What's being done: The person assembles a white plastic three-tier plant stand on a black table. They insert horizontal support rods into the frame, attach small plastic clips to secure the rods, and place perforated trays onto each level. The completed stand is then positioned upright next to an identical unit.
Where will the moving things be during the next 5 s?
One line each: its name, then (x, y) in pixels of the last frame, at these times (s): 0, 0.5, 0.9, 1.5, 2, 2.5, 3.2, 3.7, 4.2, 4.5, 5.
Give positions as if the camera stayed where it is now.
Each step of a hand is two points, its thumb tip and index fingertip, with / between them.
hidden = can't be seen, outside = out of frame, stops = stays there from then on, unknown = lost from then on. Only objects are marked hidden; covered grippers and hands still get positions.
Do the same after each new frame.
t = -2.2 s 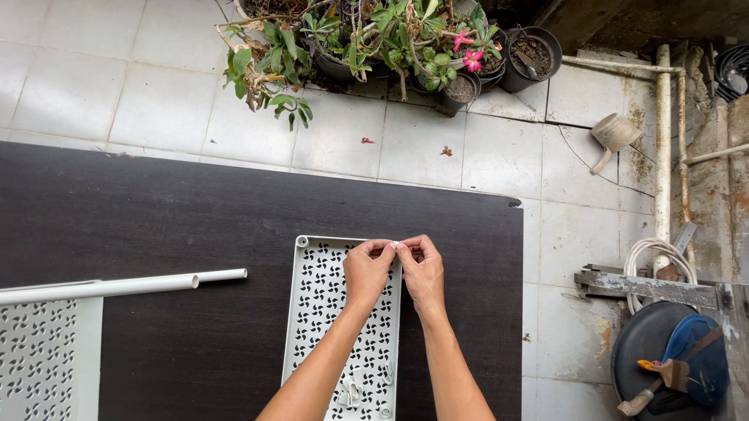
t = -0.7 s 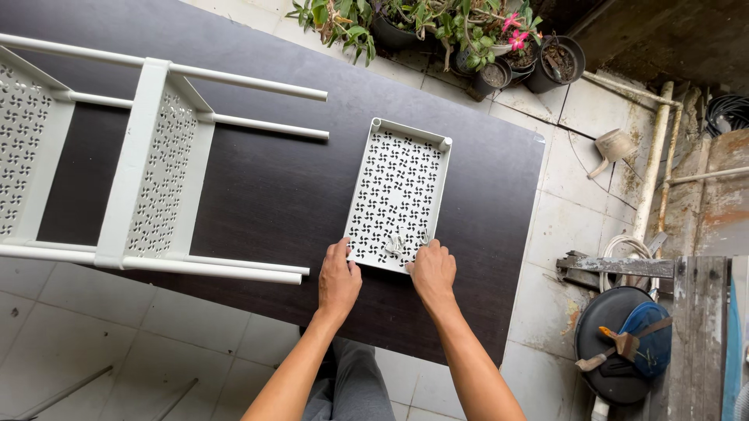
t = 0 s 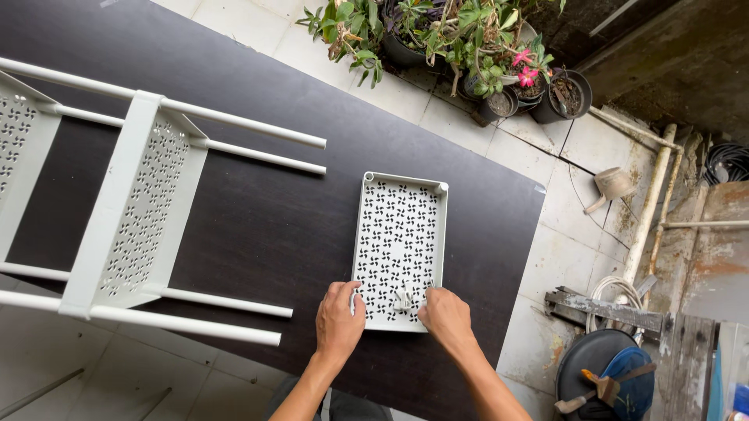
small round white cap: hidden (377, 197) (369, 180) (371, 180) (377, 176) stops
left hand: (357, 294)/(357, 283) (372, 192)/(370, 189) (367, 170)/(366, 171) (369, 169)/(367, 175) (392, 232)/(390, 226) (418, 307)/(417, 278) (407, 296)/(405, 283) (332, 278)/(327, 265) (398, 287)/(398, 276) (446, 292)/(445, 282) (387, 282)/(386, 278)
right hand: (428, 305)/(431, 303) (380, 193)/(377, 181) (374, 173)/(373, 169) (373, 169)/(375, 175) (418, 237)/(416, 222) (427, 305)/(430, 269) (413, 298)/(413, 284) (335, 282)/(333, 257) (422, 287)/(416, 270) (454, 284)/(451, 280) (390, 295)/(383, 274)

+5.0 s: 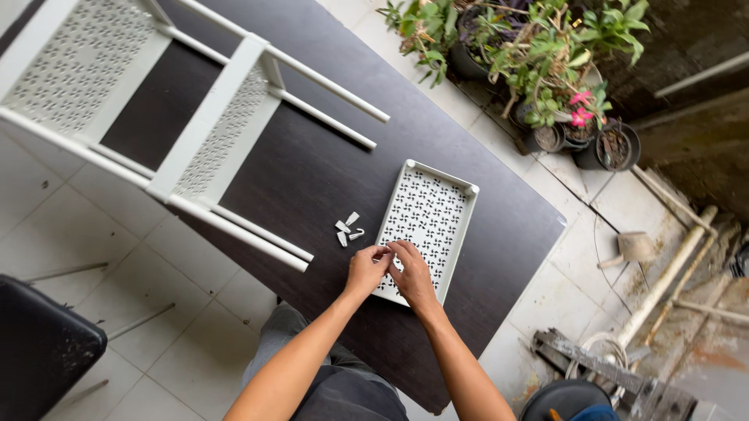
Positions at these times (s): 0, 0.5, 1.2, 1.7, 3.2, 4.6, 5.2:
small white plastic hook: hidden hidden hidden (346, 217) (286, 183) (243, 156) (228, 130)
left hand: (390, 254)/(389, 252) (344, 251)/(340, 244) (325, 284)/(325, 274) (306, 292)/(309, 284) (228, 198)/(242, 173) (219, 154)/(220, 142) (189, 122)/(202, 99)
right hand: (390, 264)/(390, 243) (359, 258)/(360, 242) (340, 234)/(340, 218) (344, 226)/(344, 223) (282, 192)/(283, 190) (252, 161)/(260, 157) (228, 127)/(234, 129)

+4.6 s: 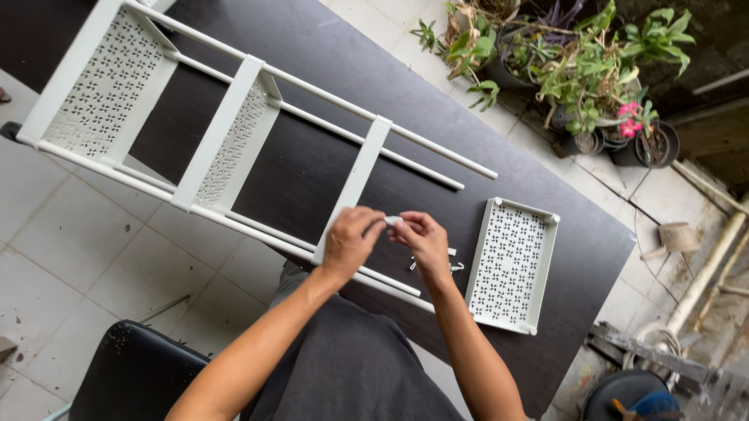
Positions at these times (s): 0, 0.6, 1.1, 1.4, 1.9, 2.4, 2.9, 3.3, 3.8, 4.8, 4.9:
small white plastic hook: (393, 220) (362, 191) (354, 177) (354, 177) (368, 177) stops
small white plastic hook: (413, 264) (413, 264) (413, 264) (413, 264) (413, 264) (424, 259) (435, 254) (395, 224) (359, 211) stops
left hand: (382, 226)/(381, 214) (342, 195)/(346, 171) (341, 201)/(349, 171) (341, 199)/(349, 166) (404, 251)/(408, 245) (422, 266)/(424, 265) (431, 258)/(430, 249) (394, 227)/(391, 221) (352, 214)/(353, 203) (351, 215)/(356, 207) (353, 217)/(359, 208)
right hand: (401, 223)/(400, 216) (367, 191)/(368, 190) (364, 180)/(367, 181) (362, 180)/(366, 180) (424, 253)/(426, 246) (420, 273)/(428, 269) (438, 259)/(438, 254) (398, 229)/(392, 222) (367, 214)/(365, 213) stops

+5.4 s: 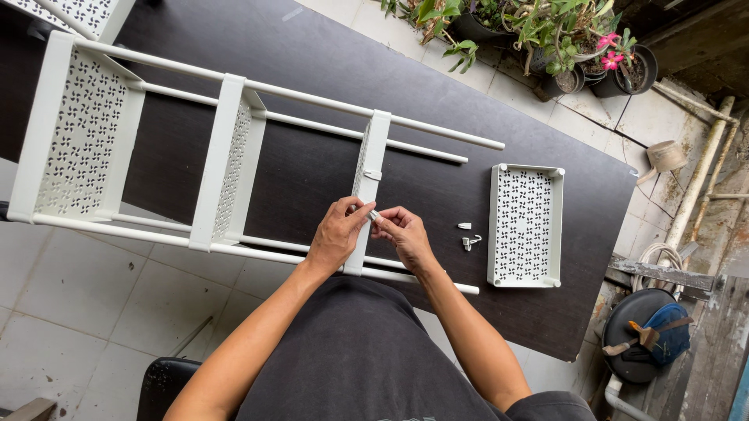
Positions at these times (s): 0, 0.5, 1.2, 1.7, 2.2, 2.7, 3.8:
small white plastic hook: (465, 226) (465, 226) (465, 226) (465, 226) (463, 226) (461, 226) (298, 181)
left hand: (366, 221)/(375, 204) (365, 222)/(370, 208) (355, 215)/(354, 206) (357, 174)/(359, 169) (435, 214)/(439, 202) (457, 234)/(459, 219) (281, 184)/(280, 176)
right hand: (377, 217)/(376, 214) (374, 220)/(374, 220) (379, 188)/(372, 191) (373, 174)/(370, 179) (442, 217)/(443, 209) (473, 228)/(473, 219) (301, 182)/(297, 175)

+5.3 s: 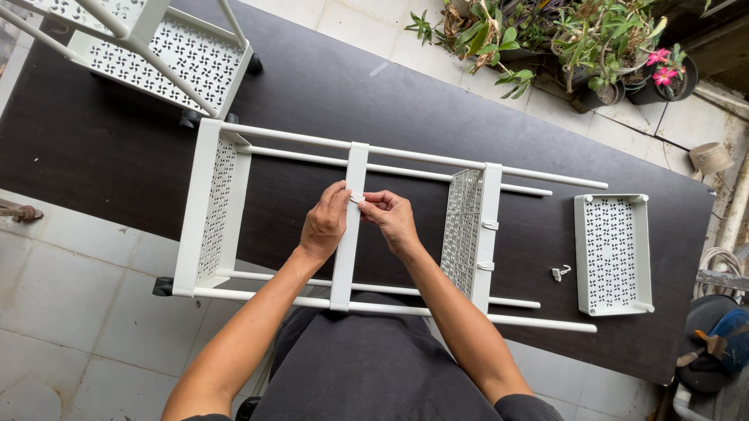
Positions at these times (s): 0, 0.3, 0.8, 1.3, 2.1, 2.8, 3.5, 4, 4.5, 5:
small white plastic hook: (556, 275) (556, 275) (556, 275) (567, 276) (584, 277) (596, 274) (443, 249) (378, 247) (376, 245) (367, 250)
left hand: (348, 198)/(346, 190) (347, 198)/(345, 190) (410, 235)/(417, 217) (592, 290)/(594, 285) (579, 278)/(578, 271) (592, 275)/(588, 267) (436, 254)/(438, 248) (374, 258)/(371, 251) (372, 255)/(370, 249) (363, 255)/(359, 252)
right hand: (362, 201)/(363, 197) (362, 196)/(361, 192) (429, 224)/(422, 217) (605, 275)/(596, 269) (593, 284)/(593, 282) (604, 283)/(601, 265) (449, 253)/(442, 246) (387, 244)/(383, 240) (384, 235)/(381, 235) (376, 246)/(374, 249)

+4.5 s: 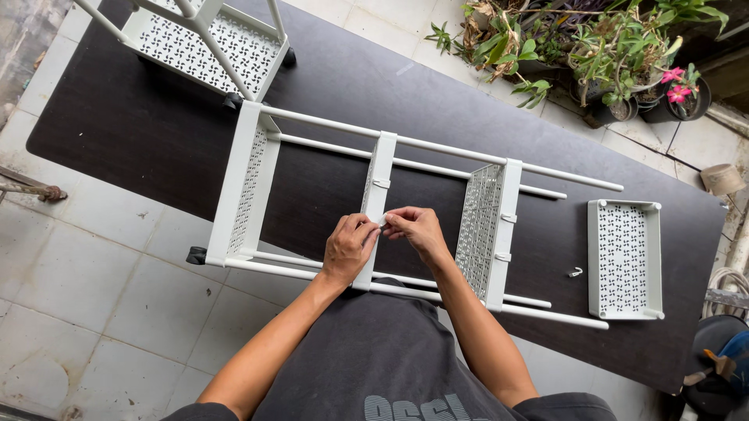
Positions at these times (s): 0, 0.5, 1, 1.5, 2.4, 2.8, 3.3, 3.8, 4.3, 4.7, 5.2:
white perforated tray: (625, 260) (625, 260) (625, 260) (625, 260) (625, 260) (630, 249) (643, 257) (677, 269) (722, 283) (689, 270) (635, 246)
left hand: (378, 232)/(376, 226) (369, 232)/(365, 228) (362, 230)/(359, 224) (366, 235)/(365, 224) (632, 333)/(641, 325) (639, 334)/(636, 319) (618, 332)/(626, 315) (640, 336)/(669, 319) (690, 300)/(707, 297) (696, 306)/(704, 292) (656, 325)/(649, 312)
right hand: (390, 216)/(387, 217) (382, 225)/(380, 229) (374, 227)/(375, 231) (385, 240)/(386, 237) (640, 305)/(638, 300) (606, 298)/(612, 295) (625, 304)/(632, 304) (661, 328)/(668, 330) (724, 361)/(735, 367) (732, 340)/(726, 342) (655, 303)/(654, 303)

